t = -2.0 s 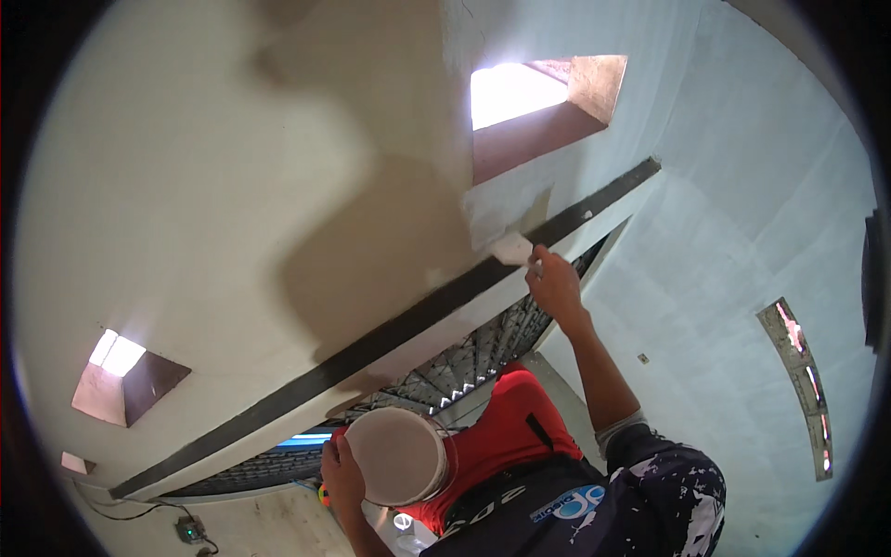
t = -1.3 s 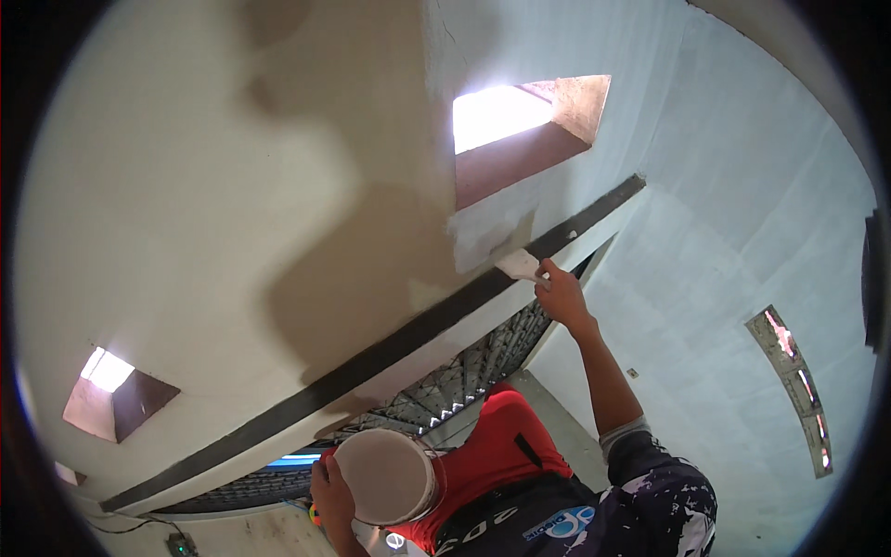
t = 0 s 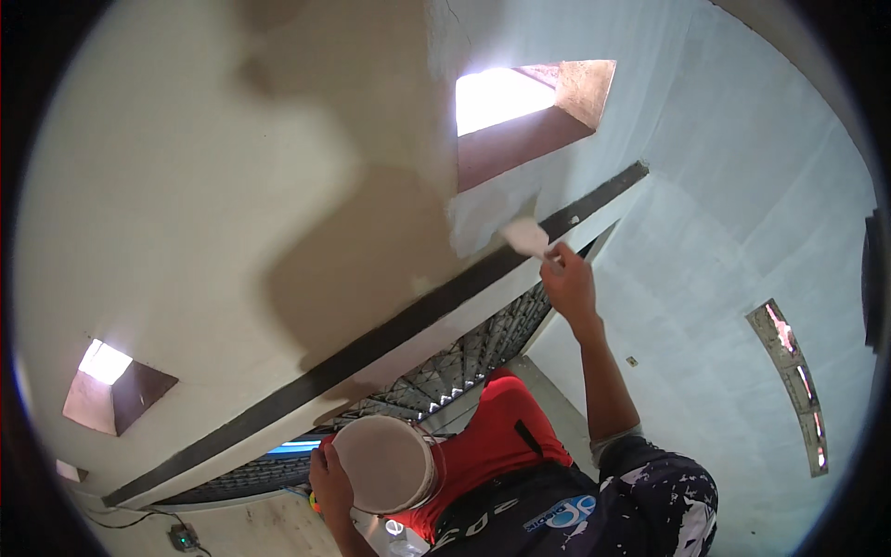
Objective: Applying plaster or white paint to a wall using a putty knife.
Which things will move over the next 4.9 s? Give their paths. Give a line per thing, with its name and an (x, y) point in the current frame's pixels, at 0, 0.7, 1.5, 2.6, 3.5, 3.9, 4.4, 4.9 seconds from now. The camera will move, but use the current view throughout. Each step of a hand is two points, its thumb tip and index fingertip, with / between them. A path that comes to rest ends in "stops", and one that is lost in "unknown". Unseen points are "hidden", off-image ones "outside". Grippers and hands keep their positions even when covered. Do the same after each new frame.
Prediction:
white paint brush: (529, 240) (537, 226) (542, 236) (543, 216) (559, 218) (536, 235) (553, 233) (536, 228)
right hand: (545, 259)/(549, 250) (553, 242)/(556, 232) (558, 242)/(559, 234) (563, 224)/(563, 215) (576, 234)/(576, 223) (550, 240)/(552, 231) (569, 246)/(571, 237) (553, 234)/(555, 226)

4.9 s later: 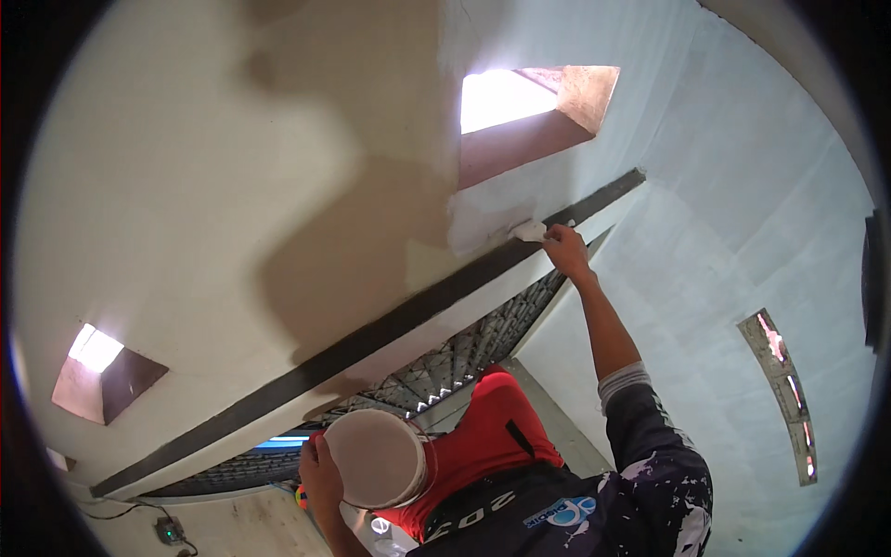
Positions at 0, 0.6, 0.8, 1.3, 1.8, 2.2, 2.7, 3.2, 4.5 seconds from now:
white paint brush: (532, 231) (538, 220) (547, 225) (514, 251) (511, 255) (520, 244) (523, 251) (518, 259) (497, 287)
right hand: (549, 238)/(551, 230) (554, 235)/(557, 226) (561, 247)/(563, 238) (524, 261)/(527, 253) (525, 270)/(529, 262) (533, 263)/(534, 256) (536, 272)/(538, 264) (528, 281)/(532, 275) (511, 315)/(517, 305)

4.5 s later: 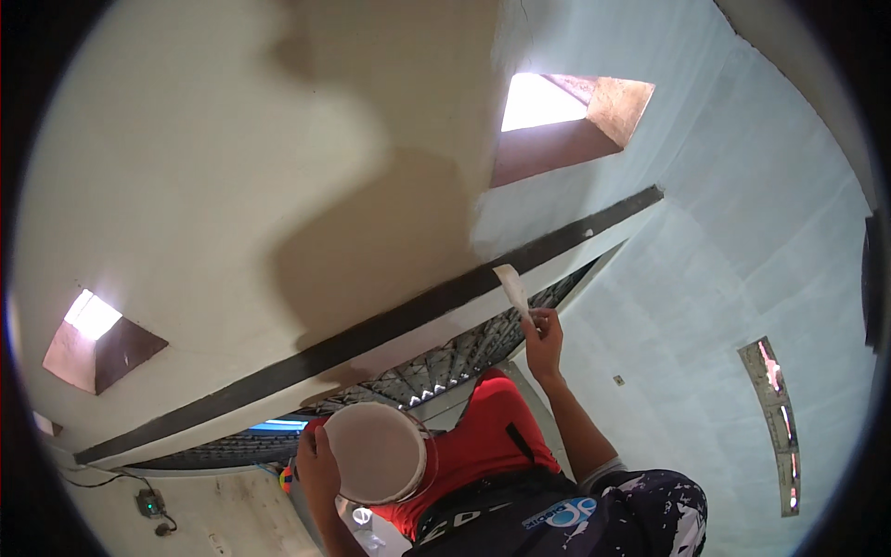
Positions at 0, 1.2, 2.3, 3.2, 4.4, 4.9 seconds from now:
white paint brush: (514, 288) (511, 271) (530, 230) (513, 231) (499, 155) (481, 263)
right hand: (526, 318)/(532, 308) (524, 286)/(530, 286) (546, 262)/(547, 254) (525, 266)/(529, 259) (522, 207)/(524, 197) (503, 277)/(505, 274)

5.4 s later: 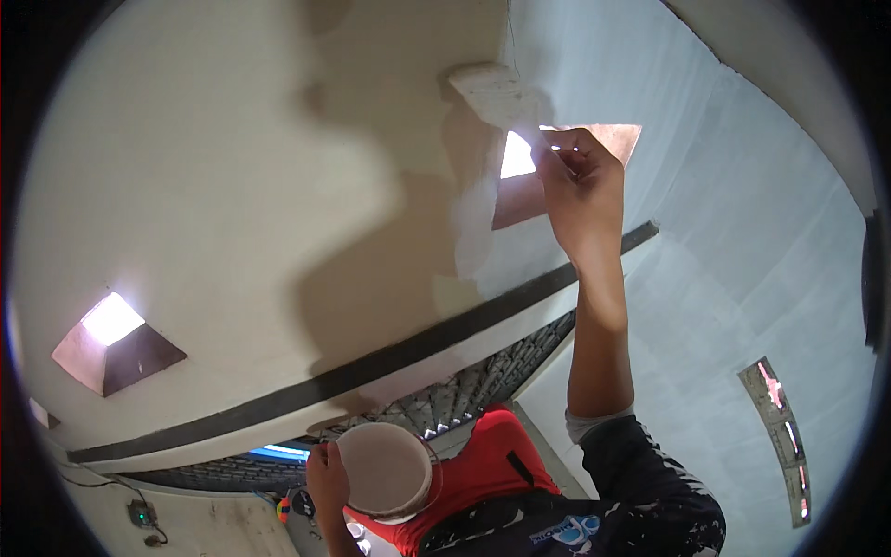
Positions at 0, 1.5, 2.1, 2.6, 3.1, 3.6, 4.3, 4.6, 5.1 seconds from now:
white paint brush: (501, 100) (479, 293) (516, 93) (488, 304) (489, 205) (489, 310) (483, 313) (482, 299) (480, 306)
right hand: (536, 150)/(532, 146) (503, 305)/(506, 306) (547, 144)/(547, 146) (507, 308)/(514, 308) (514, 245)/(517, 248) (500, 328)/(507, 323) (495, 334)/(501, 329) (496, 317)/(504, 311) (490, 326)/(496, 319)

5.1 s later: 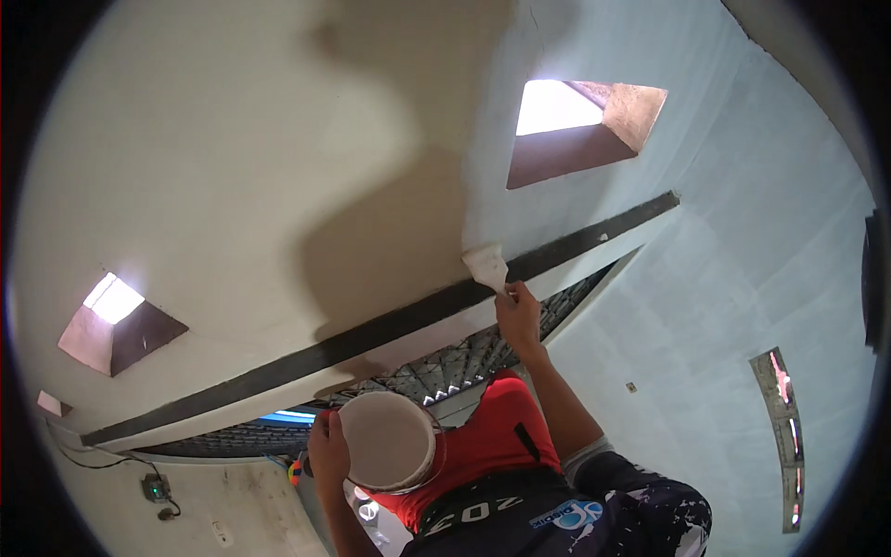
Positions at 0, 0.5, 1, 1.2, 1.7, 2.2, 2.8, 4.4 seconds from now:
white paint brush: (489, 269) (496, 284) (489, 262) (499, 266) (504, 262) (499, 283) (489, 267) (506, 271)
right hand: (499, 290)/(506, 283) (511, 302)/(517, 295) (504, 271)/(509, 265) (512, 288)/(517, 278) (520, 287)/(524, 284) (520, 302)/(525, 289) (509, 275)/(511, 267) (524, 285)/(527, 277)

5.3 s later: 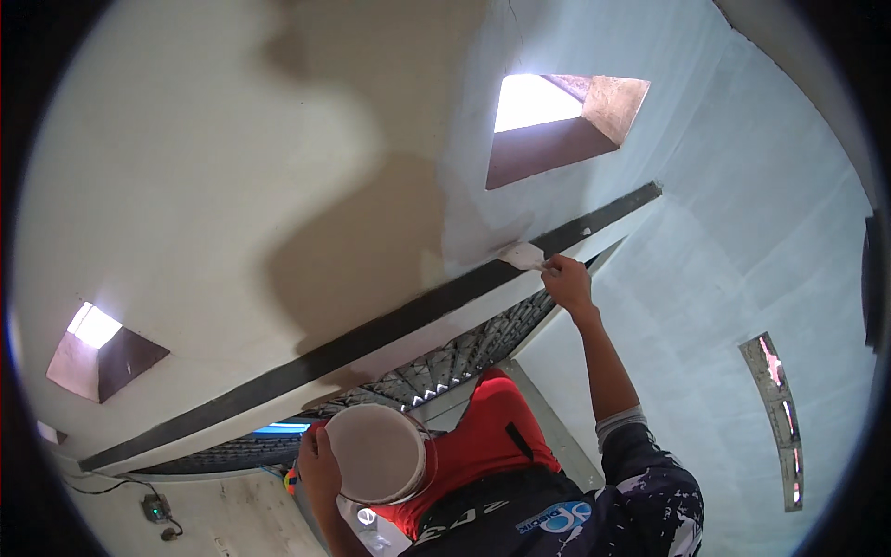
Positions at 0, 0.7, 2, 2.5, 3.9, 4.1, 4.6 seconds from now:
white paint brush: (526, 258) (528, 252) (546, 239) (549, 228) (473, 267) (479, 286) (495, 206)
right hand: (544, 267)/(546, 260) (547, 262)/(548, 257) (565, 243)/(568, 239) (569, 235)/(571, 232) (484, 296)/(491, 292) (491, 309)/(496, 302) (517, 249)/(522, 244)

